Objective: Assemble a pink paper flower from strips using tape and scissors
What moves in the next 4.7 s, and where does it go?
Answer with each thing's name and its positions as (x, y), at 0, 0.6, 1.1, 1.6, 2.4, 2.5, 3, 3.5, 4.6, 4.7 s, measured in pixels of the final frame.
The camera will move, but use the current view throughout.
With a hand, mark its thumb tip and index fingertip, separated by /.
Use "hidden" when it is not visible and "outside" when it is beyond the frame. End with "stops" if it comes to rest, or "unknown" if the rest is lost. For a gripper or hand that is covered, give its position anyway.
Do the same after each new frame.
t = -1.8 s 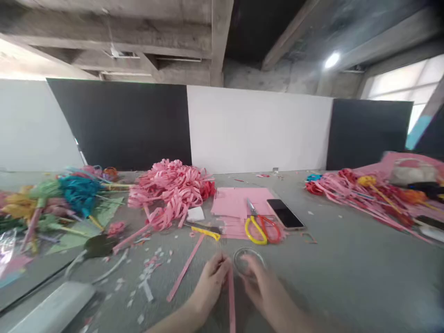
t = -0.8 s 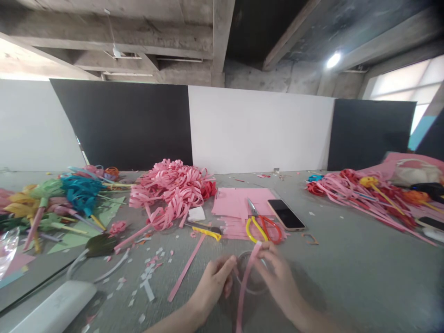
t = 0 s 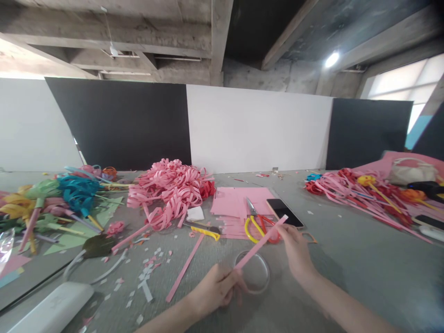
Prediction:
pink paper strip: (259, 246) (260, 242) (252, 244) (250, 251) (245, 246) (245, 245) (244, 239) (251, 239) hidden hidden
left hand: (244, 267)/(249, 296) (236, 256)/(241, 277) (225, 250)/(224, 253) (226, 266)/(240, 256) (234, 267)/(241, 254) (235, 267)/(241, 253) (239, 264)/(240, 249) (248, 257)/(252, 244) (258, 254)/(257, 242) (258, 254)/(257, 242)
right hand: (279, 226)/(276, 231) (277, 227)/(277, 231) (270, 233)/(276, 228) (274, 244)/(270, 238) (261, 239)/(256, 239) (259, 239)/(256, 242) (263, 233)/(256, 234) (265, 234)/(256, 230) (261, 236)/(256, 237) (261, 236)/(256, 238)

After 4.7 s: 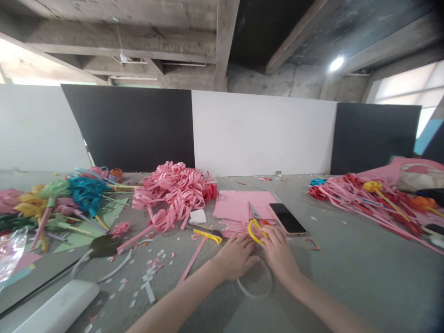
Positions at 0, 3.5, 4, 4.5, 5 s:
pink paper strip: (189, 267) (189, 267) (189, 267) (212, 264) (223, 280)
clear tape roll: (255, 277) (250, 275) (250, 274) (253, 264) (252, 257)
left hand: (260, 259)/(259, 247) (196, 239)/(198, 237) (195, 237)/(197, 237) (221, 305)/(226, 291) (241, 296)/(245, 288)
right hand: (263, 240)/(259, 243) (252, 293)/(245, 285) (251, 291)/(242, 285) (252, 275)/(250, 282) (254, 272)/(243, 268)

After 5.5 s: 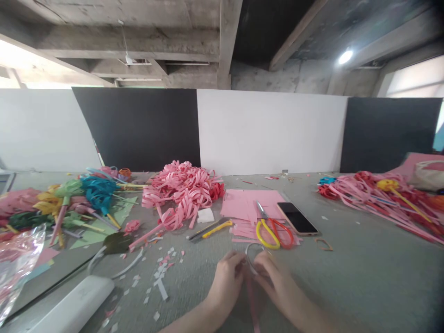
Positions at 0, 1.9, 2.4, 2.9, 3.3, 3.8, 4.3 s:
pink paper strip: (253, 303) (251, 284) (250, 285) (246, 294) (243, 302) (243, 306) (249, 308)
clear tape roll: (259, 260) (271, 261) (270, 261) (269, 263) (270, 262) (271, 263) (279, 266)
right hand: (260, 275)/(254, 273) (254, 269)/(255, 280) (254, 271)/(254, 281) (254, 272)/(254, 282) (254, 266)/(251, 278) (255, 261)/(252, 276) (260, 259)/(256, 266)

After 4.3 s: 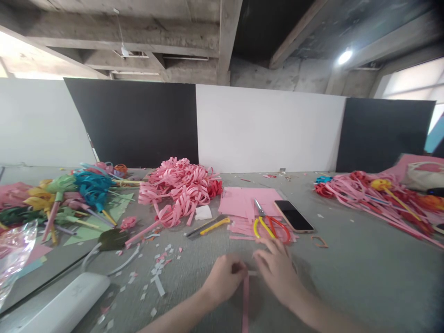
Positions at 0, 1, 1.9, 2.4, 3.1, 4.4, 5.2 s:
pink paper strip: (246, 303) (249, 304) (251, 295) (254, 292) (231, 239) (255, 296) (245, 298)
clear tape roll: (275, 263) (276, 265) (274, 267) (275, 267) (276, 267) (281, 277) (277, 268)
left hand: (241, 273)/(247, 278) (242, 275)/(246, 278) (239, 250)/(236, 260) (232, 239)/(237, 250) (231, 250)/(235, 243) (246, 263)/(252, 263) (246, 270)/(250, 271)
right hand: (258, 256)/(253, 262) (252, 272)/(254, 282) (251, 276)/(253, 275) (252, 271)/(255, 271) (260, 247)/(256, 259) (249, 277)/(253, 277) (253, 256)/(247, 254)

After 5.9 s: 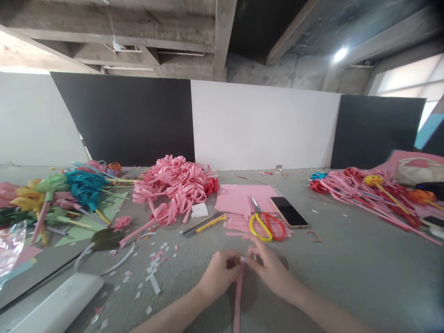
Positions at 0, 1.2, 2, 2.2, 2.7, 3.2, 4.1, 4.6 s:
pink paper strip: (238, 298) (238, 297) (230, 300) (233, 300) (238, 302) (245, 284) (221, 286) (214, 305)
clear tape roll: (272, 263) (272, 263) (272, 263) (272, 263) (272, 263) (272, 263) (269, 261) (257, 267)
left hand: (240, 268)/(245, 273) (238, 260)/(244, 265) (234, 265)/(239, 272) (235, 265)/(239, 274) (234, 274)/(242, 278) (229, 242)/(224, 250) (229, 253)/(225, 258) (224, 298)/(219, 306)
right hand: (248, 255)/(243, 239) (249, 260)/(243, 246) (242, 266)/(241, 270) (245, 267)/(242, 269) (249, 273)/(248, 280) (254, 268)/(252, 276) (260, 271)/(256, 256) (255, 274)/(253, 281)

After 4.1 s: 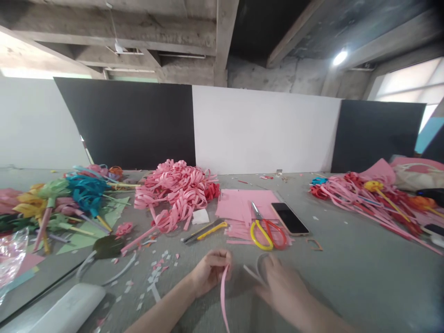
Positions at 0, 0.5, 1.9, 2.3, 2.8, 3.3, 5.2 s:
pink paper strip: (223, 298) (217, 322) (256, 259) (268, 271) (265, 268) (255, 246) hidden
clear tape roll: (271, 270) (259, 277) (236, 306) stops
yellow utility knife: (212, 231) (212, 231) (212, 231) (212, 231) (212, 231) (212, 231) (207, 221)
left hand: (231, 263)/(227, 269) (227, 314)/(222, 323) (216, 244)/(220, 242) (231, 257)/(236, 258) (257, 280)/(258, 269) (258, 266)/(255, 252) (196, 231)/(196, 231)
right hand: (262, 280)/(258, 265) (256, 284)/(254, 292) (259, 260)/(259, 266) (265, 247)/(268, 250) (262, 241)/(258, 238) (265, 238)/(261, 242) (216, 241)/(211, 239)

